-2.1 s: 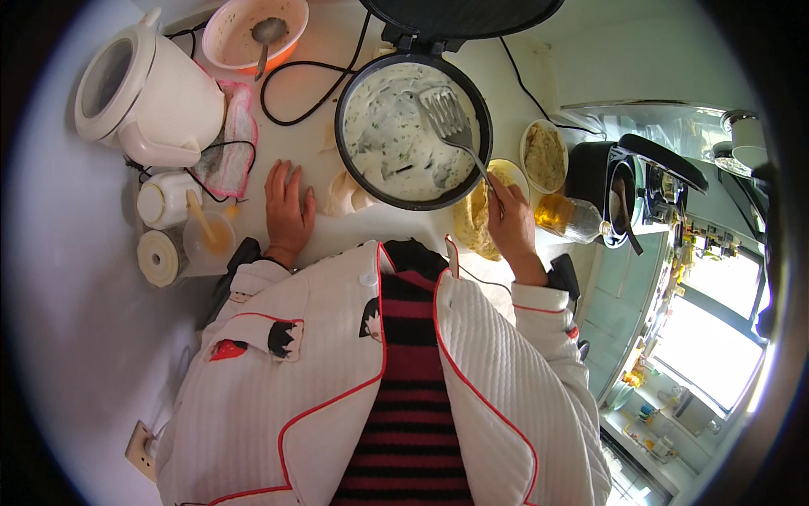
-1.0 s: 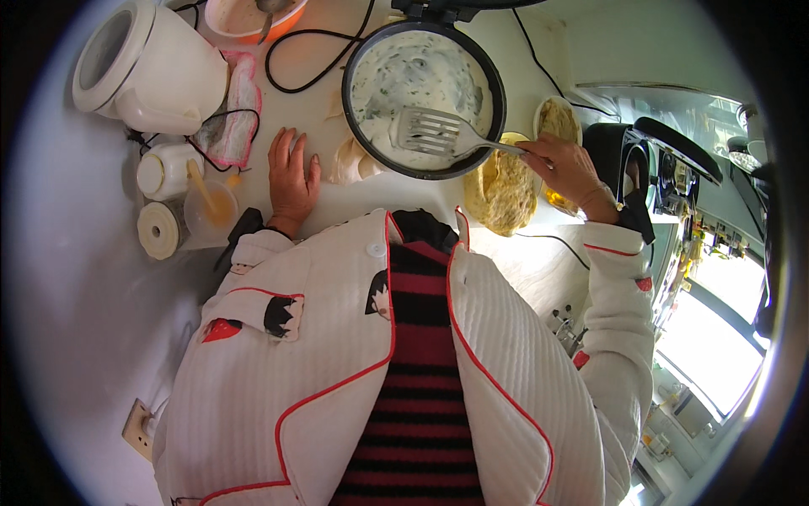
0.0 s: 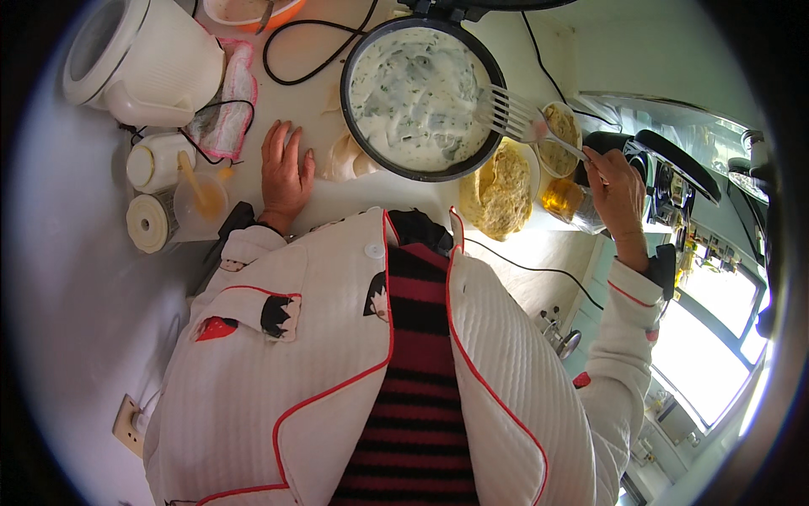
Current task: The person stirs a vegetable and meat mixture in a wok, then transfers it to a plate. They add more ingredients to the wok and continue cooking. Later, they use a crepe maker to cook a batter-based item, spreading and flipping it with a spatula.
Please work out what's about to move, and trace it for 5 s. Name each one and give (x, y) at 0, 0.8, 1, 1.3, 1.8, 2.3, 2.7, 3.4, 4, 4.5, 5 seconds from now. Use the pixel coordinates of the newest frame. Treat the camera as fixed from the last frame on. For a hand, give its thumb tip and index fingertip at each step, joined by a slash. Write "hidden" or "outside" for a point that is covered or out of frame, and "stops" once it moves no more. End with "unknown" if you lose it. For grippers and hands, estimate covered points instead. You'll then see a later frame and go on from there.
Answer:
metal slotted spatula: (536, 128) (504, 122) (478, 123) (478, 150) (487, 161) (479, 166) (553, 204) (521, 198) (561, 220) stops
orange plastic bowl: (255, 10) (255, 10) (255, 10) (255, 10) (255, 10) (255, 10) (255, 10) (255, 10) outside (641, 234) (582, 290)
metal ladle: (267, 15) (267, 15) (267, 15) (267, 15) (267, 15) (267, 15) (267, 15) (267, 15) outside (399, 90) (533, 279)
left hand: (307, 154)/(299, 131) (308, 154)/(300, 131) (307, 154)/(299, 131) (304, 153)/(296, 128) (263, 90)/(253, 75) (254, 84)/(248, 73) (252, 103)/(245, 89) (241, 45)/(245, 49) (236, 21)/(245, 13) (327, 94)/(334, 87) (501, 252)/(491, 239)
right hand: (587, 165)/(583, 153) (540, 178)/(541, 164) (506, 185)/(510, 166) (497, 209)/(501, 182) (478, 214)/(469, 197) (475, 218)/(480, 194) (517, 238)/(524, 225) (509, 230)/(515, 217) (529, 264)/(540, 247) (544, 277)/(553, 257) (549, 287)/(539, 256)

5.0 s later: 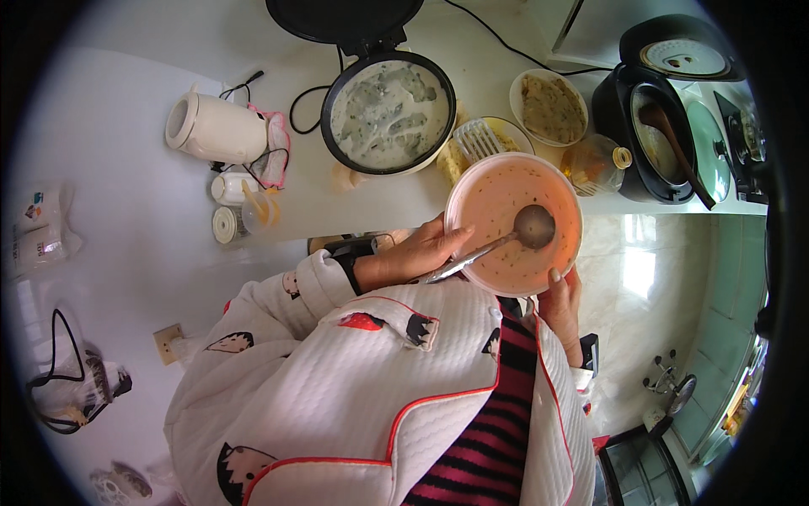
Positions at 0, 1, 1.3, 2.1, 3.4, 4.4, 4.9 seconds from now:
metal slotted spatula: (478, 139) (497, 177) (460, 157) (328, 168) (363, 157) (422, 152) (512, 186)
orange plastic bowl: (513, 224) (296, 167) (284, 173) (260, 184) (265, 180) (271, 181) (309, 170)
metal ladle: (496, 244) (295, 187) (283, 190) (260, 197) (265, 195) (271, 196) (305, 187)
left hand: (465, 224)/(474, 222) (268, 197)/(293, 179) (264, 203)/(286, 185) (250, 215)/(268, 195) (252, 209)/(272, 190) (257, 212)/(276, 194) (281, 196)/(307, 176)
right hand: (549, 266)/(548, 238) (525, 251)/(514, 231) (510, 220)/(500, 197) (357, 209)/(352, 200) (366, 206)/(362, 195) (459, 229)/(438, 209) (523, 248)/(508, 226)

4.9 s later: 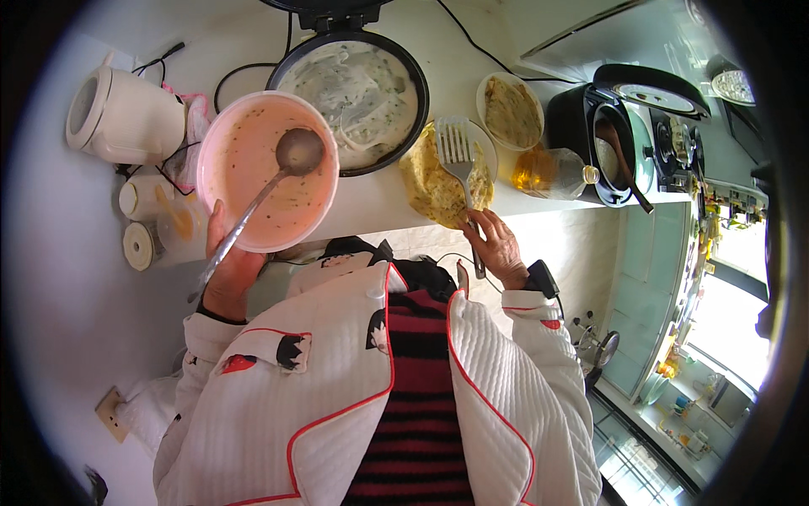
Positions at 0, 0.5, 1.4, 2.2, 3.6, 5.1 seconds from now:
orange plastic bowl: (268, 171) (422, 170) (622, 275) (635, 315) (657, 379) (663, 350)
metal ladle: (263, 194) (389, 196) (590, 287) (613, 310) hidden (665, 347)
crepe maker lid: (324, 5) (324, 5) outside (433, 87) stops
left hand: (215, 202)/(244, 175) (344, 172)/(372, 162) outside (330, 181)/(327, 129) (575, 239)/(567, 235) (615, 266)/(610, 263)
right hand: (473, 241)/(460, 221) (474, 222)/(474, 177) (615, 340)/(615, 296) (608, 359)/(610, 327) (647, 394)/(645, 380) (651, 365)/(647, 357)

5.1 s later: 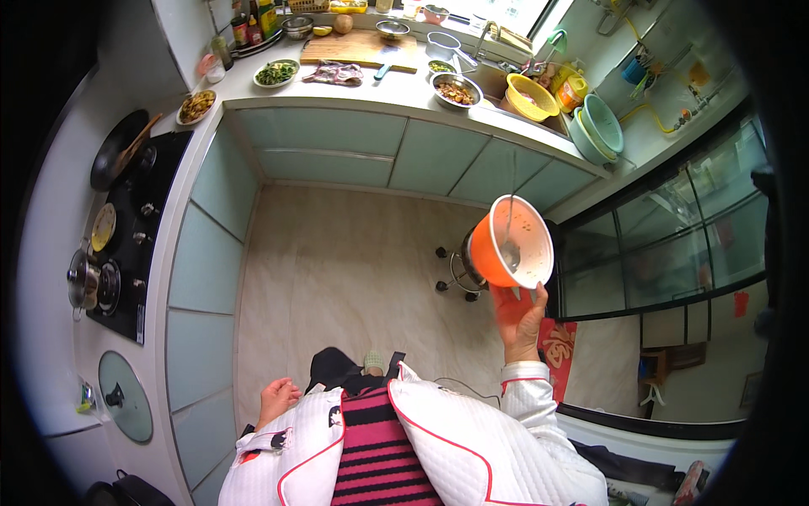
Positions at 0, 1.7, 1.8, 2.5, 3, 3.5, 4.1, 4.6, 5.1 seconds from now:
orange plastic bowl: (512, 243) (493, 105) (493, 102) (466, 61) hidden hidden hidden hidden hidden
metal ladle: (509, 228) (475, 108) (475, 106) (460, 61) hidden hidden hidden hidden hidden
wooden spatula: (135, 143) (135, 143) (135, 143) (135, 143) (135, 143) (135, 143) (142, 138) (153, 116) (140, 132)
left hand: (288, 382)/(290, 379) (343, 179)/(342, 185) (342, 179)/(342, 185) (299, 169)/(300, 175) (282, 202)/(285, 205) (246, 188)/(249, 193) (178, 165)/(194, 158) unknown
right hand: (542, 282)/(521, 268) (508, 113)/(511, 121) (511, 108)/(514, 115) (343, 91)/(342, 86) (357, 82)/(352, 80) (258, 102)/(255, 113) (172, 125)/(155, 123) (177, 87)/(170, 94) (166, 104)/(159, 110)

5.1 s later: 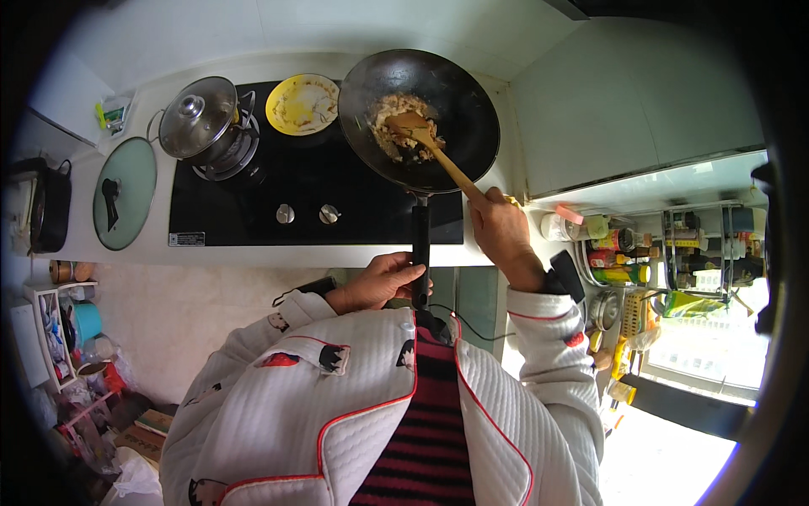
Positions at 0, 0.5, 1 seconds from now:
wooden spatula: (439, 154) (445, 152) (463, 144)
right hand: (485, 206)/(476, 190) (486, 197)/(477, 184) (494, 190)/(487, 178)

